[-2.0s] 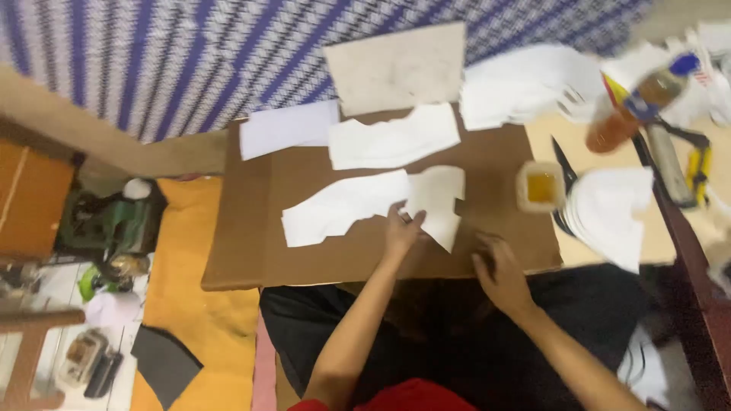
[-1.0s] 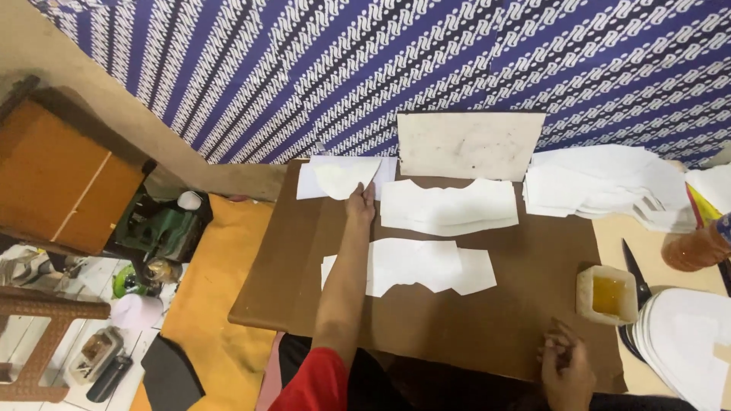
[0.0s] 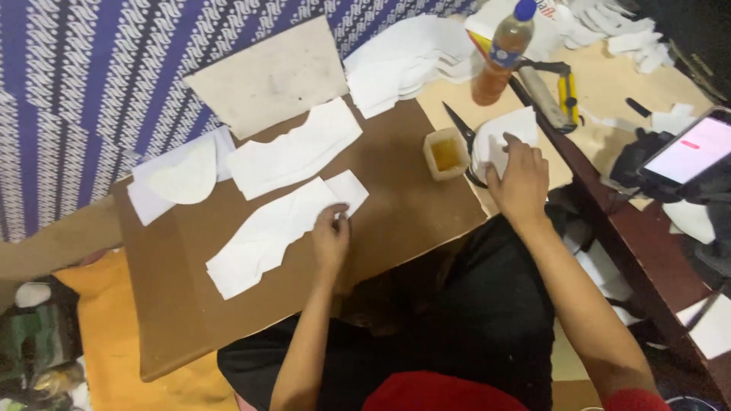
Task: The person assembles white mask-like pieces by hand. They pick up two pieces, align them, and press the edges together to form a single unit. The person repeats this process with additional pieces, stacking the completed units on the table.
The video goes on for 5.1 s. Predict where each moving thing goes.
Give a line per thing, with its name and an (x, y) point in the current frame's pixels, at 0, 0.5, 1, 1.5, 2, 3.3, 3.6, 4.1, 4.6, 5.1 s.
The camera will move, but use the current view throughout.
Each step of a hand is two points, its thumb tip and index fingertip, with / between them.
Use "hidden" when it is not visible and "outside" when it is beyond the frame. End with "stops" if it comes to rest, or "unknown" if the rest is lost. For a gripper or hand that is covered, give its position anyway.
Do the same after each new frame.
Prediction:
white notched half-oval piece: (506, 139) (506, 136) (479, 158) (388, 216) (388, 234) stops
left hand: (341, 215)/(347, 208) (342, 221)/(351, 216) (395, 220)/(367, 198) (369, 218)/(355, 214) (381, 231)/(369, 203) (372, 230)/(367, 212) stops
right hand: (490, 167)/(504, 135) (495, 171)/(503, 138) (507, 172)/(503, 152) (436, 176)/(448, 149) (439, 159)/(449, 157) (419, 219)/(414, 212) (414, 205)/(402, 196) (413, 206)/(401, 198) (415, 229)/(404, 221) (405, 226)/(406, 210)

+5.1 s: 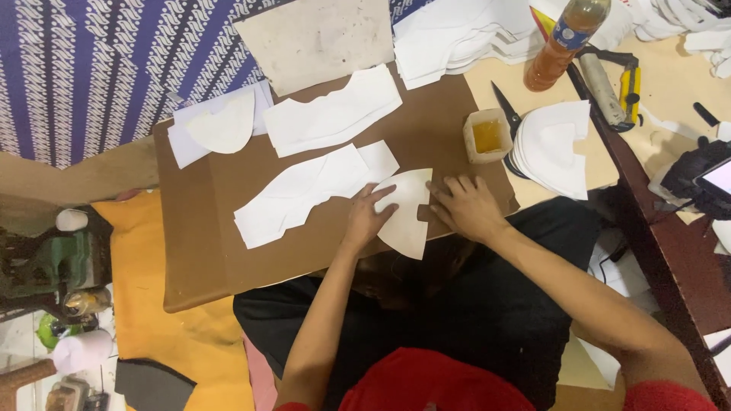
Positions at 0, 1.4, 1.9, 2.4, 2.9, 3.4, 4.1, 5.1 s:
white notched half-oval piece: (405, 211) (402, 210) (391, 127) (394, 168) stops
left hand: (396, 206)/(395, 187) (408, 229)/(377, 199) (389, 162)/(379, 149) (395, 195)/(359, 175) (401, 194)/(395, 184) (401, 195)/(395, 184) (401, 195)/(395, 184) (381, 179)/(362, 176)
right hand: (430, 207)/(434, 191) (479, 143)/(489, 140) (494, 166)/(504, 153) (500, 162)/(514, 146) (438, 200)/(427, 187) (434, 205)/(421, 194) (429, 206)/(429, 193) (425, 236)/(431, 224)

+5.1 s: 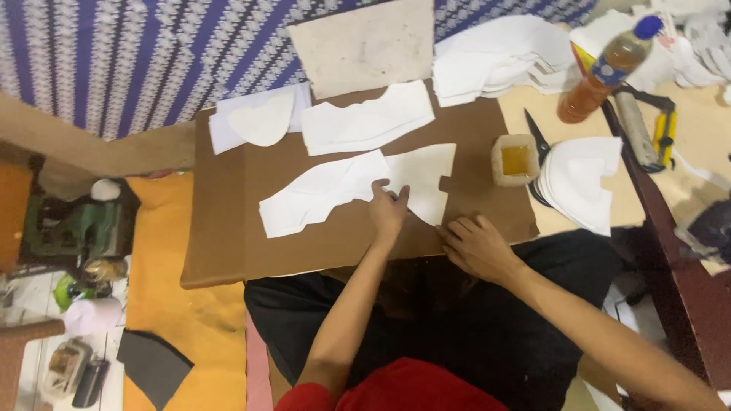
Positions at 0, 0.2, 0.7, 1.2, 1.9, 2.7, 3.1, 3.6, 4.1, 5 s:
white notched half-oval piece: (420, 180) (420, 181) (303, 111) (253, 119) (260, 123) stops
white notched half-oval piece: (581, 180) (581, 180) (581, 180) (581, 180) (581, 180) (578, 162) (457, 225) (422, 212) (413, 215) (412, 215)
left hand: (405, 188)/(387, 183) (412, 185)/(395, 187) (306, 126)/(297, 118) (272, 128)/(263, 129) (354, 149)/(356, 146) (416, 204)/(425, 201) (466, 232)/(445, 195) (415, 207)/(403, 186) (407, 207)/(414, 182) (414, 214)/(416, 193)
right hand: (441, 248)/(448, 238) (441, 247)/(446, 237) (481, 221)/(483, 201) (473, 216)/(477, 195) (492, 181)/(507, 166) (567, 189)/(592, 158) (477, 212)/(473, 200) (482, 171)/(505, 160) (509, 162)/(514, 168) (449, 192)/(443, 186)

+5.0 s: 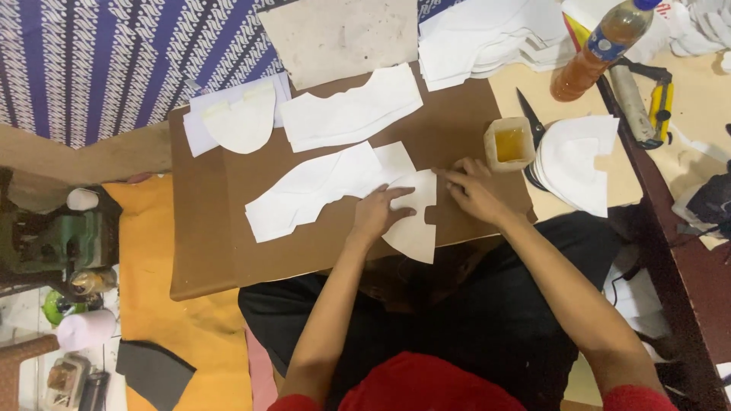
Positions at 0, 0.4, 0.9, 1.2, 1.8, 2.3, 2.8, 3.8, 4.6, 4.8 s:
white notched half-oval piece: (411, 213) (412, 214) (411, 215) (411, 214) (411, 216) (413, 215) (411, 187) (401, 174) stops
left hand: (413, 212)/(414, 189) (415, 212)/(415, 191) (414, 212)/(415, 191) (414, 213)/(415, 192) (414, 213)/(414, 191) (411, 217)/(402, 173) (389, 187)/(379, 180) (415, 203)/(392, 180) stops
right hand: (448, 186)/(441, 180) (448, 187)/(435, 178) (447, 213)/(437, 203) (444, 219)/(438, 208) (438, 199)/(441, 189) (439, 224)/(440, 211) (498, 163)/(512, 141) (525, 168)/(533, 162) (441, 202)/(429, 190) (443, 212)/(430, 200)

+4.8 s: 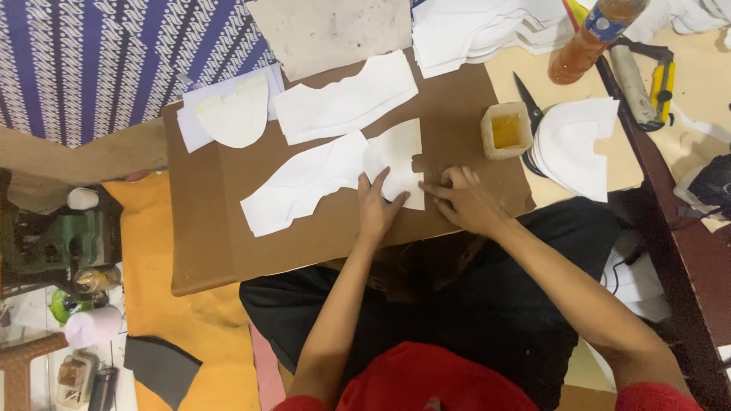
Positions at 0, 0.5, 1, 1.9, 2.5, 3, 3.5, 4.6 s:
white notched half-oval piece: (394, 162) (394, 163) (394, 164) (357, 132) (219, 119) (226, 122) stops
left hand: (407, 193)/(388, 168) (407, 194)/(387, 169) (408, 194)/(387, 170) (353, 161)/(342, 155) (233, 134)/(211, 136) (248, 134)/(227, 135) (269, 140)/(264, 130) (402, 197)/(410, 190)
right hand: (438, 202)/(425, 191) (434, 223)/(430, 212) (428, 202)/(429, 189) (459, 200)/(467, 178) (450, 203)/(458, 177) (450, 203)/(459, 179) (464, 201)/(472, 181) (575, 147)/(608, 113)

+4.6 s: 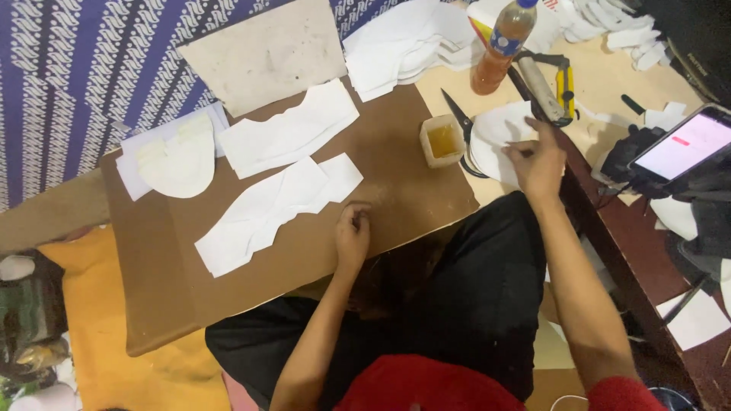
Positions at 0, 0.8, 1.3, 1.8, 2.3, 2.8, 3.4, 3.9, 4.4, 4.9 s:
white notched half-oval piece: (505, 137) (404, 228) (364, 216) (359, 223) stops
left hand: (362, 215)/(370, 207) (409, 225)/(389, 192) (361, 212)/(340, 194) (351, 211)/(350, 190) (356, 219)/(354, 201) (358, 221)/(354, 200) (357, 221)/(353, 201) (356, 221)/(354, 201) (356, 221)/(353, 202) (351, 234)/(333, 193)
right hand: (507, 149)/(527, 117) (399, 210)/(403, 201) (427, 157)/(442, 143) (443, 155)/(450, 152) (436, 174)/(448, 174) (394, 195)/(381, 184) (395, 211)/(383, 207) (393, 227)/(382, 216) (383, 204)/(383, 189) (388, 230)/(389, 222)

